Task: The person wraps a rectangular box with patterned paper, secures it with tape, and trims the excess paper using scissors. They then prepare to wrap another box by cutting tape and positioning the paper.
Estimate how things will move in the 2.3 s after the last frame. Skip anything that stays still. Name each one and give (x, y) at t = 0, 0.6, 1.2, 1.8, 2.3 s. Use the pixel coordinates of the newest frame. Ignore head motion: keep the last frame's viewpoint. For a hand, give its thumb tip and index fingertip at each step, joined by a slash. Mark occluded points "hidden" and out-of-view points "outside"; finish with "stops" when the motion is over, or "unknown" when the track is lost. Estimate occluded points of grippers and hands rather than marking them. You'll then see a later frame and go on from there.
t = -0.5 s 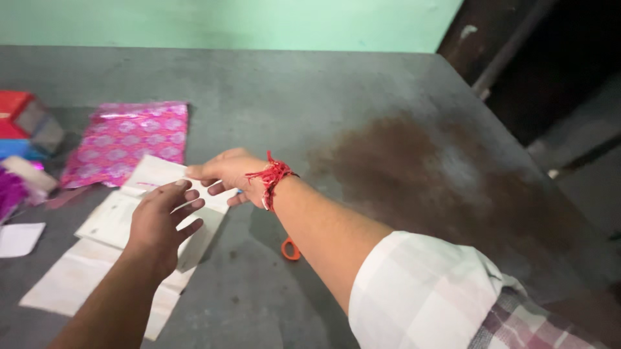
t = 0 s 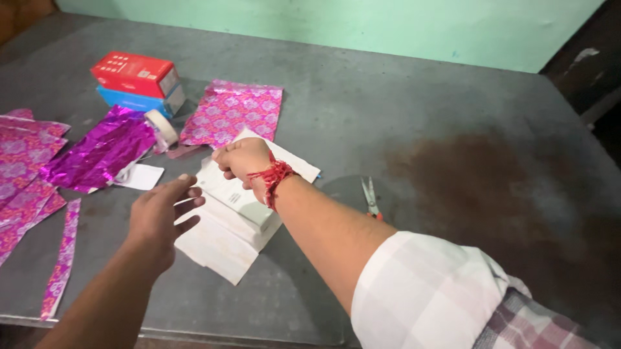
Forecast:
pink patterned wrapping paper with white back: (243, 208) (243, 208) (251, 196) (260, 179) (262, 183)
left hand: (185, 183)/(194, 183) (225, 270)/(232, 236) (230, 247)/(230, 241) (241, 186)/(242, 177) (255, 212)/(257, 191)
right hand: (211, 155)/(218, 162) (233, 214)/(240, 187) (247, 253)/(244, 197) (276, 209)/(271, 165) (295, 204)/(299, 163)

